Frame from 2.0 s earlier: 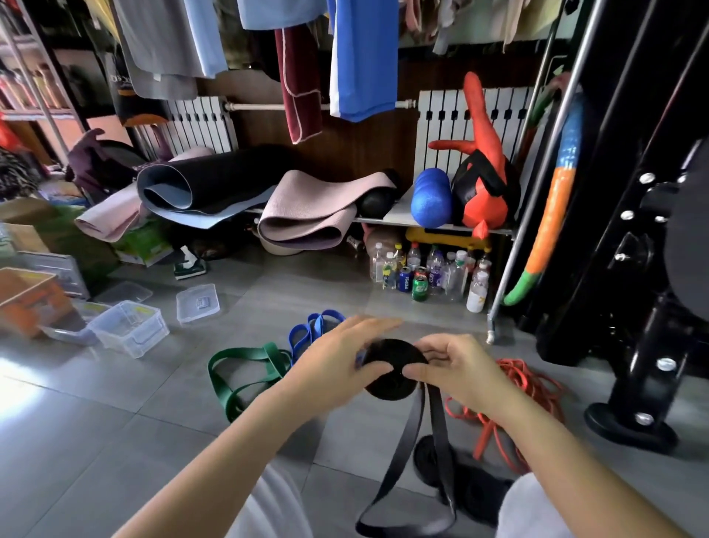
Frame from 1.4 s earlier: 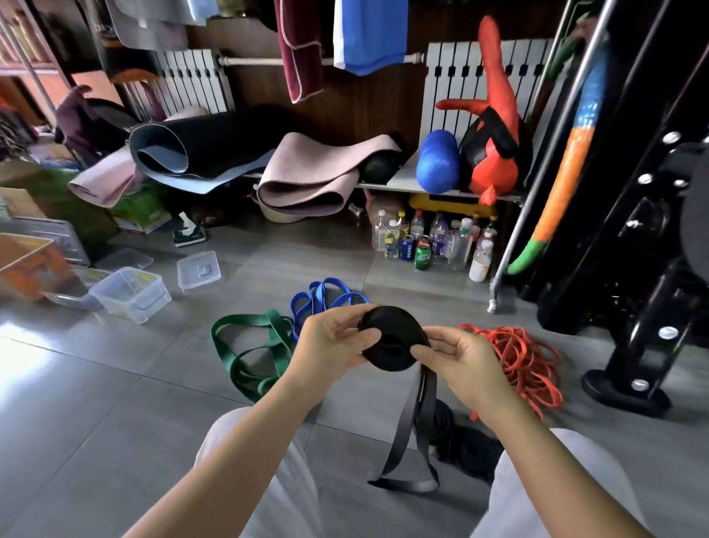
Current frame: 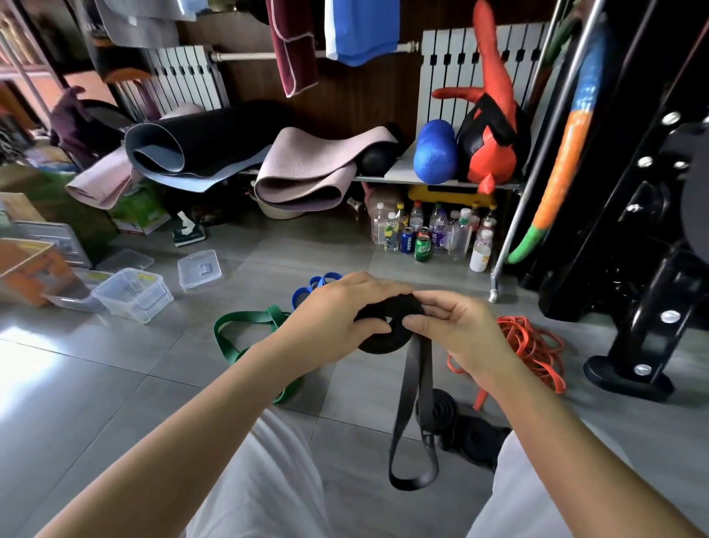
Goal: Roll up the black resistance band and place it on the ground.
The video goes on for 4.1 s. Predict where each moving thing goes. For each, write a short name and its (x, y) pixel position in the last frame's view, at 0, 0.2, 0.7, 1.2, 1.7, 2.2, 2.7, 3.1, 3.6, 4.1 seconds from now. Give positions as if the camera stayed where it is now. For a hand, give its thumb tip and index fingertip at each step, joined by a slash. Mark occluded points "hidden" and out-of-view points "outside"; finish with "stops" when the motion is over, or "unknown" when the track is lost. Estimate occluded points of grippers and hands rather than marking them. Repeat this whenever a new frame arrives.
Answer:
black resistance band: (393, 328) (394, 312) (396, 323) (384, 306) (393, 335) (388, 322) (386, 350) (387, 327) (385, 351) (365, 318)
left hand: (386, 321)/(415, 281) (384, 310)/(398, 265) (388, 325)/(400, 272) (369, 302)/(378, 258) (388, 328)/(416, 289) (379, 318)/(380, 276) (376, 336)/(409, 304) (371, 320)/(374, 279) (380, 335)/(416, 304) (345, 300)/(367, 268)
right hand: (404, 325)/(403, 296) (408, 324)/(408, 295) (402, 326)/(402, 303) (400, 324)/(400, 295) (398, 332)/(396, 304) (407, 337)/(407, 305) (391, 344)/(391, 314) (401, 338)/(403, 309) (394, 339)/(393, 308) (420, 334)/(407, 346)

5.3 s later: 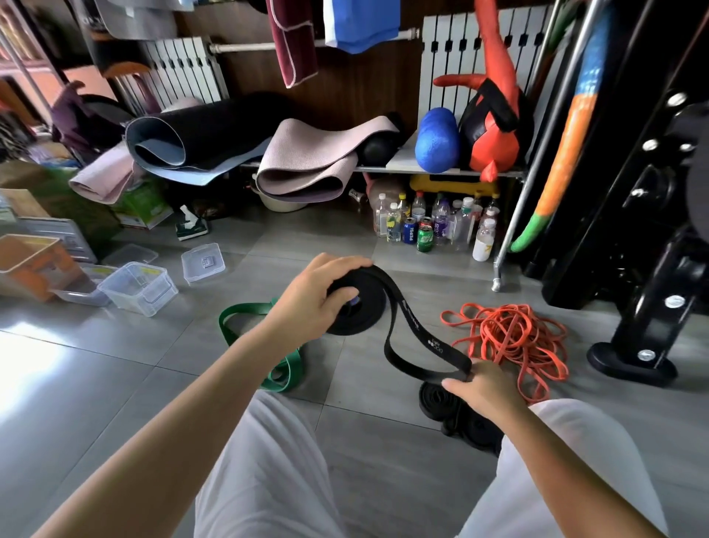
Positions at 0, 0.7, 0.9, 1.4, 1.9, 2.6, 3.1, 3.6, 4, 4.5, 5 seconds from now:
black resistance band: (364, 304) (389, 323) (389, 324) (392, 335) (395, 313) (390, 310) (397, 323) (393, 315) (394, 318) (393, 305) (390, 305)
left hand: (347, 288)/(369, 258) (378, 311)/(401, 282) (387, 310)/(394, 274) (391, 317)/(398, 301) (372, 299)/(376, 280) (370, 305)/(384, 265) (387, 321)/(395, 272) (381, 311)/(391, 264) (391, 314)/(395, 263) (383, 298)/(387, 254) (383, 293)/(378, 251)
right hand: (441, 381)/(454, 385) (404, 334)/(403, 311) (405, 329)/(404, 309) (397, 331)/(393, 311) (417, 333)/(418, 310) (416, 328)/(415, 302) (413, 320)/(417, 297) (415, 319)/(416, 296) (411, 316)/(407, 295) (419, 312)/(422, 294) (424, 303)/(424, 291)

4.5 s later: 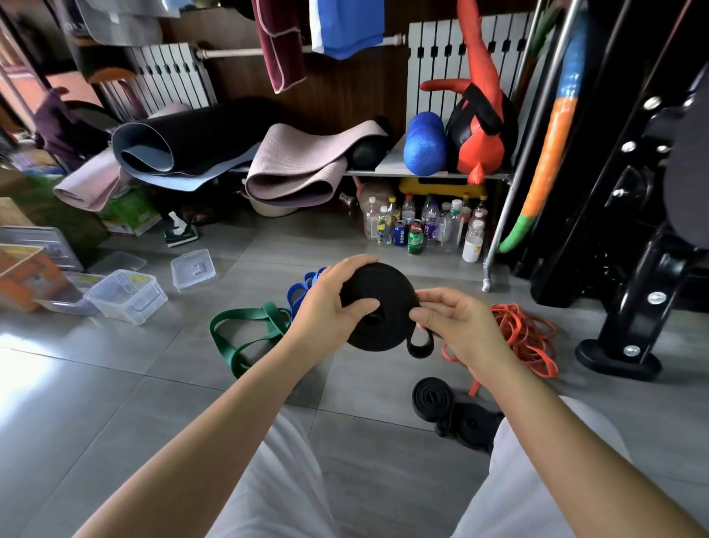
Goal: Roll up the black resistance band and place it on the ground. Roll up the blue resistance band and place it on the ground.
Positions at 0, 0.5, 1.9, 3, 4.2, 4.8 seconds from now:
black resistance band: (381, 307) (378, 306) (416, 309) (400, 370) stops
blue resistance band: (302, 288) (302, 288) (302, 288) (302, 288) (333, 293) (366, 279)
left hand: (372, 300)/(375, 256) (372, 296)/(366, 254) (385, 287)/(377, 289) (393, 383)/(399, 382) (357, 321)/(354, 313) (381, 291)/(374, 274)
right hand: (408, 314)/(410, 296) (413, 305)/(412, 292) (419, 306)/(436, 326) (404, 372)/(420, 378) (387, 340)/(394, 333) (363, 312)/(360, 292)

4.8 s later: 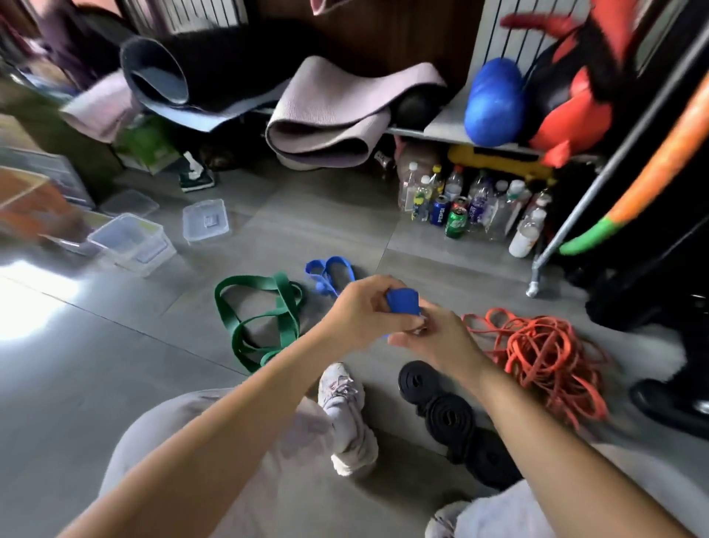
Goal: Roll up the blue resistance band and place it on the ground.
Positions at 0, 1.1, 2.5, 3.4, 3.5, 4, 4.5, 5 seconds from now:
blue resistance band: (399, 302) (410, 379) (415, 377) (410, 379) (412, 373) (396, 328) (380, 268) outside
left hand: (418, 326)/(412, 303) (394, 349)/(411, 313) (405, 398)/(409, 364) (407, 426)/(420, 363) (404, 410)/(412, 367) (404, 375)/(404, 324) (363, 283)/(374, 241) outside
right hand: (388, 343)/(387, 315) (416, 411)/(404, 400) (429, 444)/(427, 382) (405, 412)/(399, 394) (408, 408)/(399, 389) (383, 383)/(397, 332) (360, 321)/(372, 269) outside

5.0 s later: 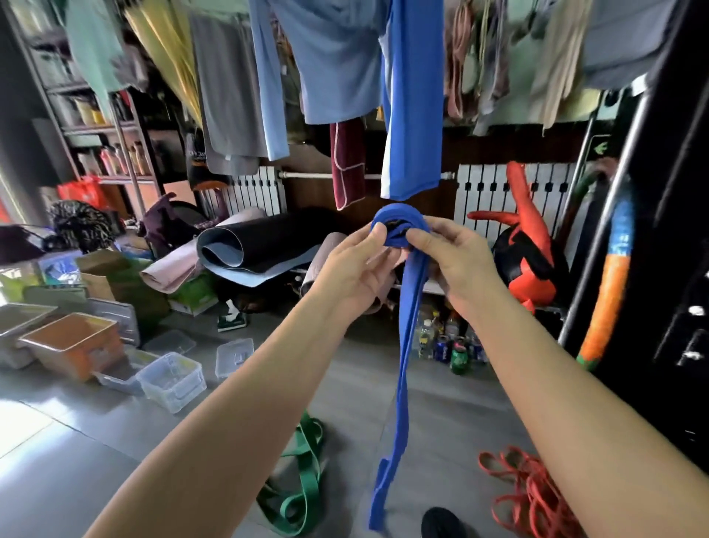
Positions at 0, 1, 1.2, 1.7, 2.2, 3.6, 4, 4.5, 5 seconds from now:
blue resistance band: (400, 230) (413, 357) (414, 372) (434, 456) (426, 469) (428, 505) (418, 472) (403, 481) (383, 402)
left hand: (380, 226)/(395, 221) (415, 370)/(417, 347) (410, 379)/(415, 352) (432, 463)/(436, 425) (418, 472)/(413, 446) (418, 504)/(448, 466) (408, 481)/(405, 430) (395, 482)/(428, 439) (378, 405)/(372, 363)
right hand: (405, 235)/(406, 219) (421, 375)/(422, 337) (426, 413)/(419, 378) (434, 481)/(432, 443) (438, 508)/(438, 457) (430, 520)/(435, 462) (432, 513)/(428, 467) (398, 495)/(399, 454) (401, 427)/(399, 389)

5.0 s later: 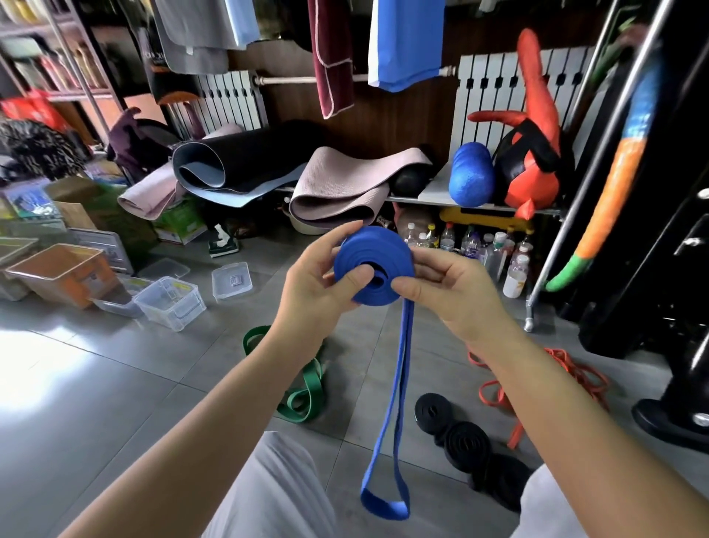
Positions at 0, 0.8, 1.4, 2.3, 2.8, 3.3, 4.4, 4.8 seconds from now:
blue resistance band: (376, 267) (380, 288) (392, 330) (401, 332) (403, 310) (401, 336) (398, 320) (410, 336)
left hand: (370, 272)/(362, 226) (369, 282)/(376, 243) (388, 330)/(412, 286) (396, 326)/(424, 289) (396, 308)/(400, 268) (392, 328)/(420, 294) (395, 317)/(399, 271) (410, 343)/(422, 279)
right hand: (395, 290)/(393, 254) (398, 319)/(398, 281) (400, 342)/(397, 302) (409, 333)/(402, 301) (422, 325)/(425, 289) (410, 348)/(413, 307) (424, 356)/(422, 315) (420, 346)/(424, 310)

